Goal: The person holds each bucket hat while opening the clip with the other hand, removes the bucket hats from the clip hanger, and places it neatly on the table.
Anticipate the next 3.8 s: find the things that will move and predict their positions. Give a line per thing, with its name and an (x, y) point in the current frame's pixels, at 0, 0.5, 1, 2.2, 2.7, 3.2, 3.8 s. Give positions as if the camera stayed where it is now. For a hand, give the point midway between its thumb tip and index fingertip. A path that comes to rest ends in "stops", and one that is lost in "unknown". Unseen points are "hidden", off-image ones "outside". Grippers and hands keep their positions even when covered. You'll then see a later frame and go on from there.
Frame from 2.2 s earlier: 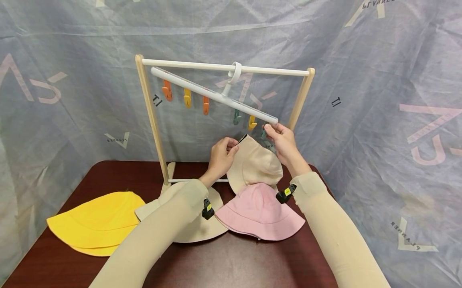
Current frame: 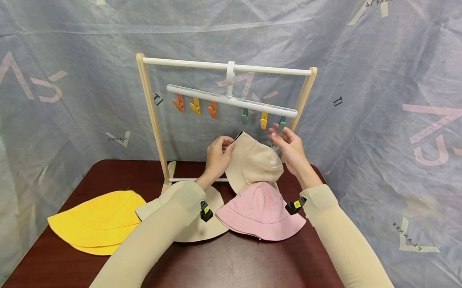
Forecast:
cream bucket hat: (253, 162) (253, 160) (251, 159) (248, 157) (248, 157) (247, 155) (245, 150)
left hand: (235, 143) (233, 141) (229, 140) (222, 138) (222, 138) (219, 137) (212, 134)
right hand: (274, 129) (280, 140) (286, 150) (278, 170) (269, 171) (267, 171) (270, 163)

